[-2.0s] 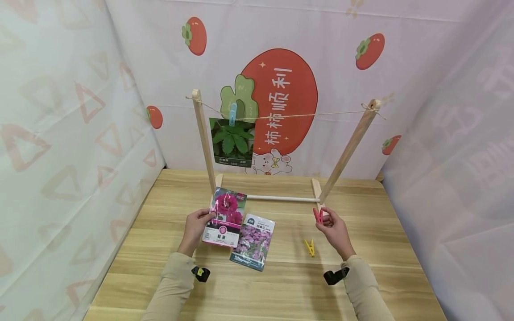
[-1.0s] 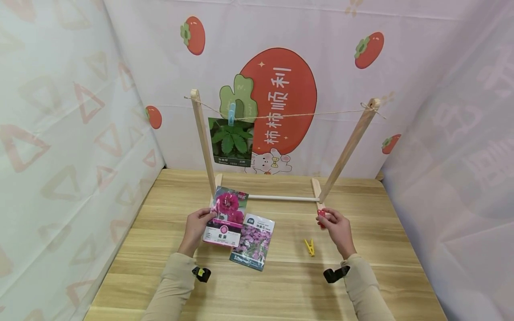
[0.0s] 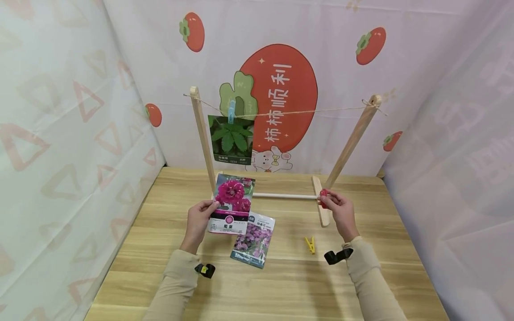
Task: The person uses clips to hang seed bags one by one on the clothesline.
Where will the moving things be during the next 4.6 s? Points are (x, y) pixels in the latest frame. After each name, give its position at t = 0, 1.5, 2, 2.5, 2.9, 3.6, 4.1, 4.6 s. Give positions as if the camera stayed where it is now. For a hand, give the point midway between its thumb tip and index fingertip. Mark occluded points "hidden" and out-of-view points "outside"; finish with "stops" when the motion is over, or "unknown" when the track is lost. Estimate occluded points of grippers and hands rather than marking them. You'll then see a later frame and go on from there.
magenta flower seed bag: (231, 204) (241, 187) (243, 182) (245, 175) (249, 170) (256, 163) (264, 160) (268, 157)
red clothespin: (324, 198) (323, 187) (322, 181) (324, 170) (325, 162) (321, 149) (320, 139) (314, 126)
left hand: (217, 203) (226, 186) (228, 180) (230, 174) (233, 170) (239, 164) (247, 161) (252, 158)
right hand: (323, 194) (324, 182) (322, 176) (323, 164) (325, 156) (325, 144) (325, 134) (319, 120)

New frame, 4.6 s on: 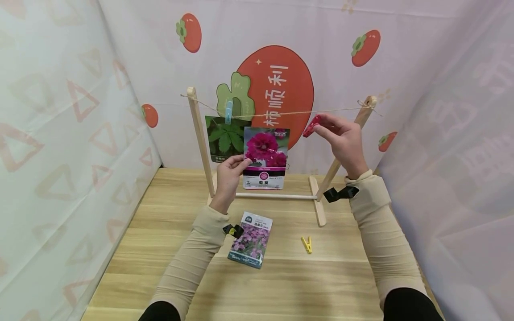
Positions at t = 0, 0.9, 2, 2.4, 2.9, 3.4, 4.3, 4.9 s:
magenta flower seed bag: (266, 158) (272, 155) (276, 150) stops
red clothespin: (311, 127) (292, 109) (280, 114) (280, 114) (281, 118) stops
left hand: (249, 158) (257, 155) (261, 151) (257, 149) (256, 149) (253, 149) (250, 154) (247, 160)
right hand: (316, 121) (294, 102) (281, 106) (281, 107) (281, 110) (283, 114) (294, 138) (296, 153)

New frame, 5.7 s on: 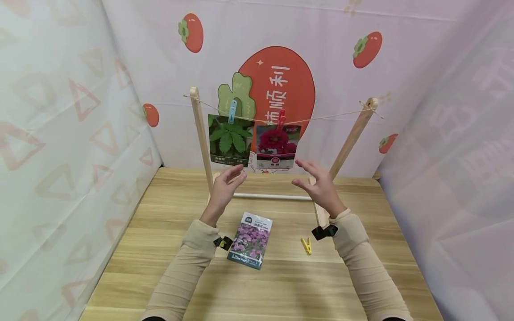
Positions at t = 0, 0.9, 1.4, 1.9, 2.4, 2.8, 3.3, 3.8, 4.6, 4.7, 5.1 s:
left hand: (244, 170) (242, 184) (242, 189) (241, 193) (241, 199) (240, 205) (246, 210) (248, 218) (248, 225) stops
right hand: (295, 171) (304, 187) (307, 199) (306, 206) (304, 218) (306, 226) (308, 232) (308, 239) (308, 242) stops

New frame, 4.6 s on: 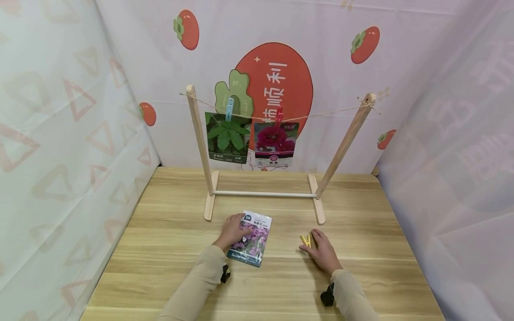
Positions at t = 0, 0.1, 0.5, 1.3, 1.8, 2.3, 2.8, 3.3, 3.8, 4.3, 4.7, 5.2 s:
purple flower seed bag: (250, 238) (250, 238) (251, 238) (253, 239) (253, 239) (249, 237) (246, 238) (246, 234) (248, 230) (248, 226) (248, 225) (250, 220)
yellow clothespin: (307, 241) (307, 241) (307, 241) (306, 240) (306, 240) (307, 239) (309, 238) (312, 236) (314, 233) (314, 230) (314, 228) (316, 221)
left hand: (248, 223) (248, 224) (249, 226) (248, 230) (246, 227) (243, 222) (242, 223) (241, 219) (241, 215) (240, 212) (240, 210) (239, 207)
right hand: (307, 239) (306, 240) (306, 241) (304, 240) (304, 240) (305, 239) (306, 238) (309, 236) (311, 233) (310, 231) (311, 228) (313, 221)

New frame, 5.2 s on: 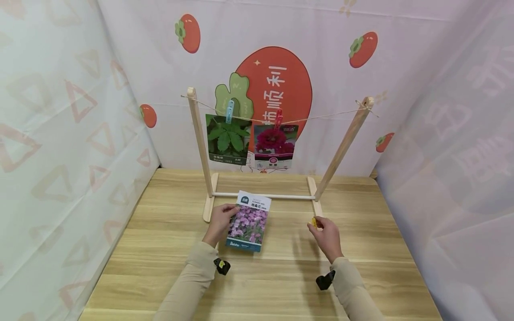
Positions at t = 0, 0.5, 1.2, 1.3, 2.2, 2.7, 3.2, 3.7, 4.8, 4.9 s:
purple flower seed bag: (249, 221) (250, 218) (254, 211) (254, 210) (253, 204) (254, 199) (256, 194) (260, 189) (269, 178) (270, 174)
yellow clothespin: (315, 222) (314, 217) (315, 210) (315, 208) (318, 195) (320, 189) (322, 181) (323, 173) (324, 147) (325, 144)
left hand: (239, 209) (240, 205) (241, 201) (240, 200) (238, 193) (238, 189) (240, 183) (245, 178) (252, 167) (253, 165)
right hand: (311, 222) (311, 217) (314, 211) (314, 210) (318, 197) (320, 191) (323, 183) (323, 175) (327, 145) (329, 142)

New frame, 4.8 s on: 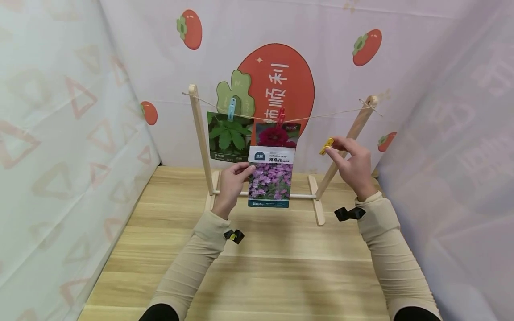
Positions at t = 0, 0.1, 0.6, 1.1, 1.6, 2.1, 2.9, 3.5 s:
purple flower seed bag: (271, 177) (272, 173) (286, 171) (301, 172) (315, 165) (326, 156) (328, 153) (323, 147)
yellow clothespin: (327, 146) (328, 143) (332, 128) (336, 113) (335, 108) (333, 113) stops
left hand: (253, 166) (255, 164) (268, 160) (284, 161) (299, 155) (310, 146) (312, 143) (306, 143)
right hand: (330, 144) (331, 141) (337, 124) (341, 106) (342, 100) (338, 104) (335, 105) (336, 110)

